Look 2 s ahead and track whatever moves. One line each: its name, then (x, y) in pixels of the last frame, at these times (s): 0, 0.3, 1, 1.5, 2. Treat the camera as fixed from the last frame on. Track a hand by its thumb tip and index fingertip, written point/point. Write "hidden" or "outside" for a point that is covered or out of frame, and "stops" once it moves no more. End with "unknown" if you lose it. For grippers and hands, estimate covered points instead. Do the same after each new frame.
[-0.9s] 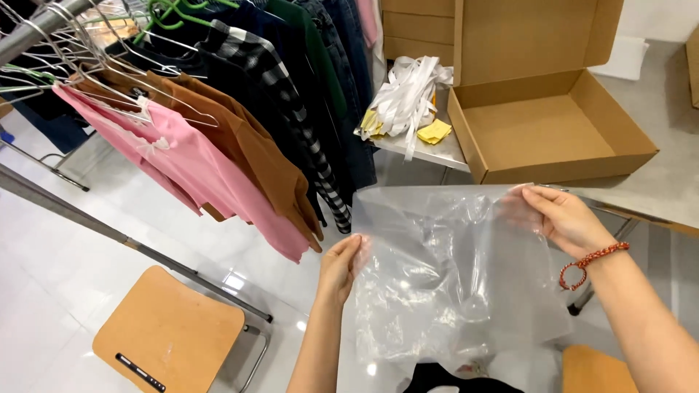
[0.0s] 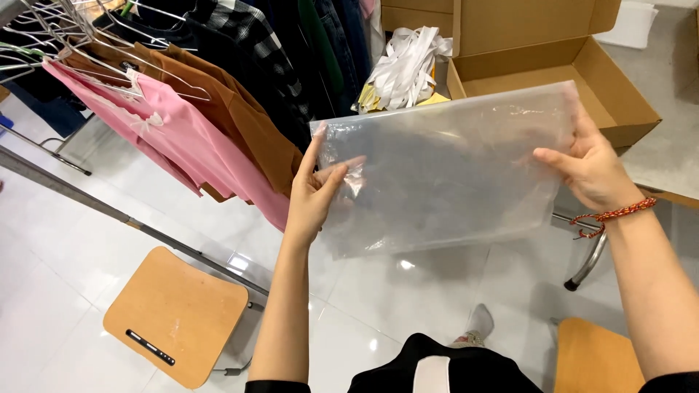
clear plastic bag: (442, 172) (419, 181) (429, 190) (534, 224) outside
left hand: (344, 170)/(322, 129) (333, 182)/(313, 155) (356, 231)/(330, 200) (441, 255)/(441, 226) (597, 179)/(597, 179)
right hand: (542, 158)/(561, 85) (514, 195)/(501, 174) (525, 198)/(516, 182) (628, 268)/(617, 247) outside

